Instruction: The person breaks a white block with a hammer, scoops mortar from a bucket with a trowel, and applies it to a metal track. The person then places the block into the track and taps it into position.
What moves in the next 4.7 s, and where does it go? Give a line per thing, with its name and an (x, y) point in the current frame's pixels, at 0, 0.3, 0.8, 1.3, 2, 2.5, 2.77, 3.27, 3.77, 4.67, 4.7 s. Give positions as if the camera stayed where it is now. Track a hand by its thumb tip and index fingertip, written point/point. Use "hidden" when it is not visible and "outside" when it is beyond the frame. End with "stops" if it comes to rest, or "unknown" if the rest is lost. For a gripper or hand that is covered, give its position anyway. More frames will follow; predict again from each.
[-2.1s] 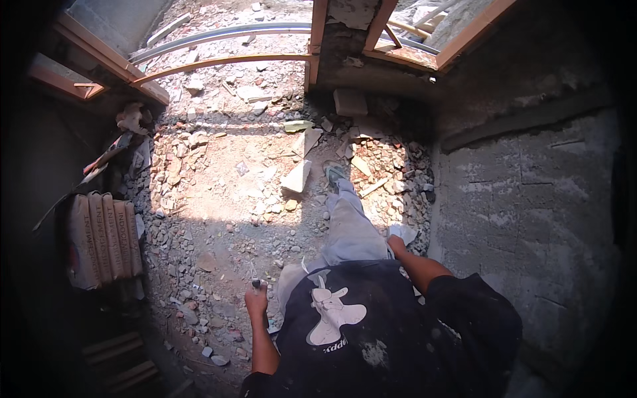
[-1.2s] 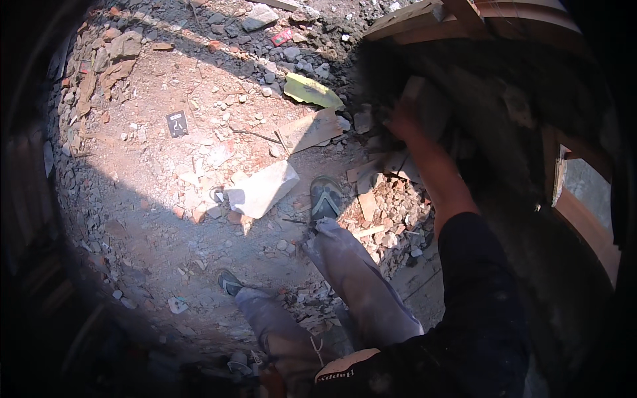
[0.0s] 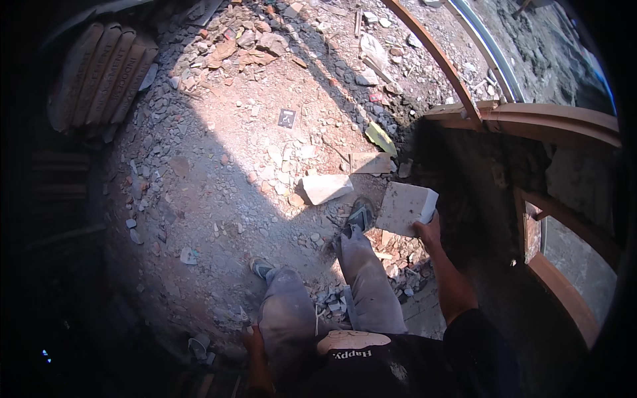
white concrete block: (407, 209) (344, 215) (259, 202) (163, 228) (139, 263) (142, 264) (140, 265) (134, 281) (138, 297) (141, 318) (142, 320)
wooden-handled hammer: (250, 332) (255, 326) (279, 349) (262, 333) (236, 334) (213, 352) (202, 341) (204, 341) (200, 349) (175, 347) (174, 347)
left hand: (255, 324)/(248, 325) (256, 323)/(256, 327) (275, 343)/(278, 342) (260, 330)/(259, 328) (231, 332)/(236, 331) (207, 349)/(209, 349) (197, 340)/(201, 339) (200, 339)/(204, 338) (196, 347)/(199, 346) (171, 346)/(175, 345) (171, 346)/(175, 345)
right hand: (415, 225)/(429, 205) (346, 243)/(362, 200) (251, 225)/(244, 211) (163, 249)/(148, 230) (137, 277)/(124, 267) (140, 281)/(133, 270) (138, 281)/(129, 270) (133, 294)/(125, 286) (138, 312)/(131, 304) (135, 333)/(132, 329) (135, 335)/(133, 331)

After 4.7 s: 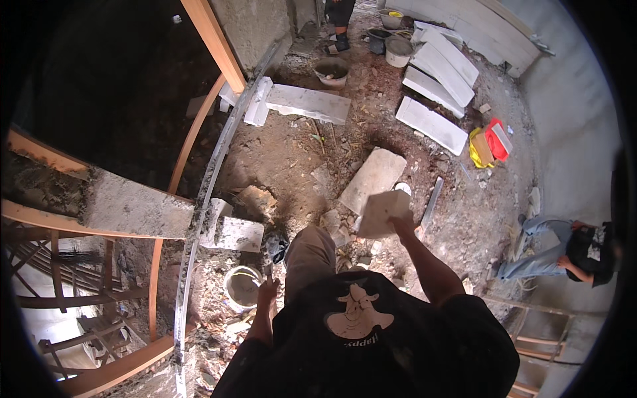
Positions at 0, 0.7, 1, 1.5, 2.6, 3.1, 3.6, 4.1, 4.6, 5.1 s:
white concrete block: (383, 214) (289, 155) (289, 155) (289, 155) (289, 155) (280, 163) stops
wooden-handled hammer: (271, 287) (266, 235) (272, 226) (285, 207) (312, 150) (287, 150) (279, 150) (272, 147) (284, 132) (295, 150)
left hand: (278, 281)/(275, 284) (274, 224)/(273, 234) (297, 220)/(292, 223) (290, 208)/(290, 217) (285, 169)/(270, 173) (282, 172)/(277, 182) (286, 170)/(266, 172) (284, 167)/(276, 169) (286, 169)/(267, 175) (286, 169)/(268, 173)
right hand: (389, 218)/(399, 211) (348, 187)/(341, 186) (348, 164)/(348, 166) (335, 136)/(342, 140) (306, 149)/(309, 151) (289, 154)/(291, 154) (286, 153)/(288, 150) (283, 153)/(284, 149) (290, 146)/(289, 143) (303, 156)/(304, 155)

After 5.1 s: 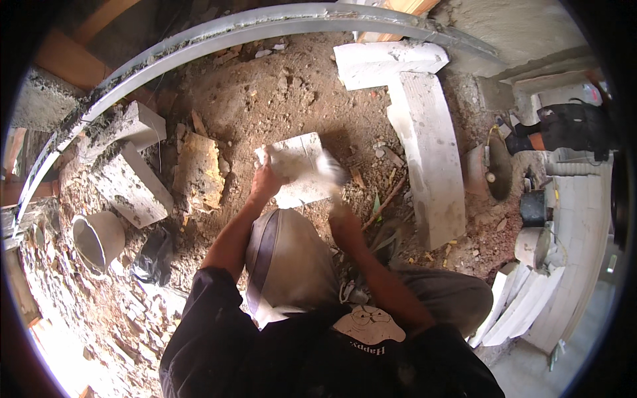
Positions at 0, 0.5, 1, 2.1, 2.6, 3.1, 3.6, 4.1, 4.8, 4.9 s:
white concrete block: (297, 170) (298, 170) (304, 170) (301, 189) (269, 148) (269, 151) (272, 154) (269, 150) (255, 151) (254, 151)
wooden-handled hammer: (334, 189) (335, 206) (337, 206) (339, 225) (343, 139) (299, 129) (310, 108) (369, 140) (298, 155) (312, 128)
left hand: (292, 182)/(266, 151) (292, 175)/(279, 154) (294, 171)/(271, 131) (279, 197)/(274, 194) (258, 162)/(243, 133) (257, 168)/(245, 143) (260, 172)/(247, 146) (257, 165)/(242, 138) (254, 158)/(239, 124) (253, 157)/(239, 123)
right hand: (332, 213)/(335, 213) (332, 227)/(341, 225) (333, 239)/(337, 239) (334, 241)/(337, 240) (331, 190)/(335, 176) (301, 173)/(312, 169) (308, 166)/(316, 164) (319, 182)/(326, 174) (304, 190)/(316, 177) (308, 180)/(321, 166)

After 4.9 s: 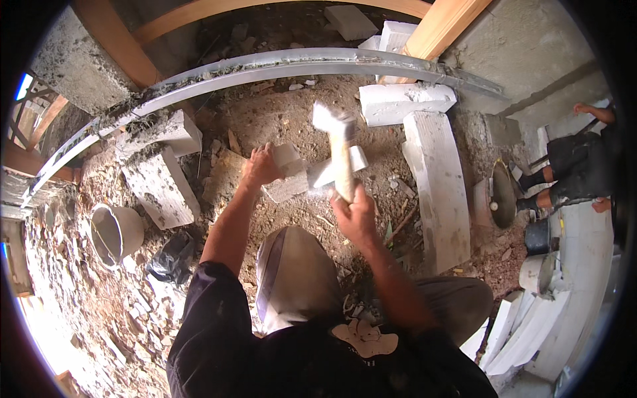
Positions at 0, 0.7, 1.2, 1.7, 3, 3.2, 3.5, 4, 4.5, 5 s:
white concrete block: (285, 172) (287, 168) (299, 194) (305, 198) (308, 198) stops
wooden-handled hammer: (340, 154) (322, 187) (337, 239) (344, 230) (370, 190) (320, 202) (342, 214) (342, 233) (341, 227) (329, 191)
left hand: (282, 178)/(272, 147) (277, 187)/(270, 151) (306, 226)/(284, 202) (307, 223)/(280, 201) (305, 218)/(282, 195) stops
right hand: (334, 198)/(345, 187) (324, 223)/(329, 207) (336, 263)/(345, 259) (347, 260)/(354, 250) (337, 217)/(346, 206) (333, 226)/(343, 221) (345, 237)/(348, 228) (351, 258)/(362, 254) (351, 258)/(361, 254) (337, 233)/(347, 223)

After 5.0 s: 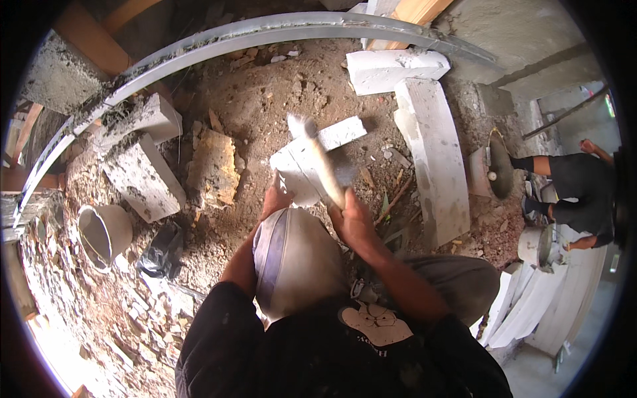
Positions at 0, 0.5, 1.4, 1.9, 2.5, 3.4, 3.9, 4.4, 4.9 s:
white concrete block: (301, 173) (300, 173) (298, 172) (298, 172) (299, 172) (301, 178) (277, 142) (269, 140) (259, 145)
wooden-handled hammer: (320, 164) (344, 146) (313, 155) (309, 170) (324, 196) (340, 196) (329, 165) (300, 155) (298, 165)
left hand: (293, 193)/(274, 170) (295, 193)/(274, 171) (295, 192)/(275, 170) (293, 192)/(273, 168) (293, 190)/(275, 167) (285, 179)/(274, 164) (267, 158)/(251, 126) (263, 155)/(245, 125) (263, 154)/(249, 126)
right hand: (332, 209)/(342, 197) (327, 190)/(341, 180) (315, 185)/(325, 178) (322, 203)/(332, 196) (335, 222)/(346, 217) (337, 227)/(342, 226) (329, 208)/(335, 201) (313, 193)/(323, 182) (310, 193)/(320, 186)

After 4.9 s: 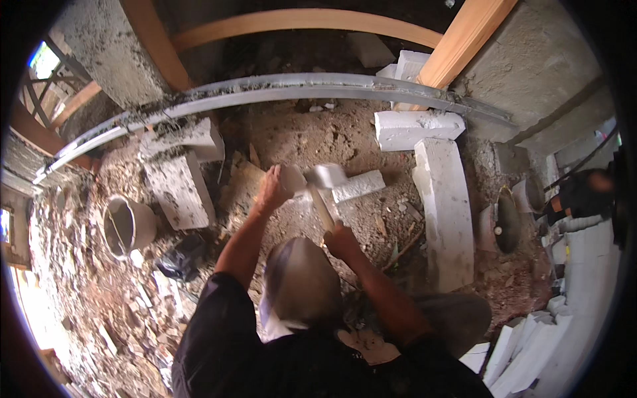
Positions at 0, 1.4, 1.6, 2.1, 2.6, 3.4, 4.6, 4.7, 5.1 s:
white concrete block: (291, 183) (297, 194) (299, 196) (299, 208) (295, 231) (301, 216) (303, 209) stops
wooden-handled hammer: (321, 206) (341, 190) (335, 203) (324, 225) (345, 227) (342, 242) (341, 221) (352, 199) (336, 235)
left hand: (292, 192)/(284, 166) (293, 204)/(286, 174) (294, 208)/(289, 177) (296, 222)/(292, 194) (292, 247)/(288, 237) (295, 216)/(275, 194) (298, 218)/(289, 210) stops
right hand: (329, 232)/(338, 227) (335, 232)/(343, 227) (330, 235)/(336, 233) (327, 247)/(335, 245) (336, 251)/(338, 255) (341, 269)/(346, 271) (338, 250)/(345, 248) (345, 239)/(351, 236) (335, 262)/(343, 263)

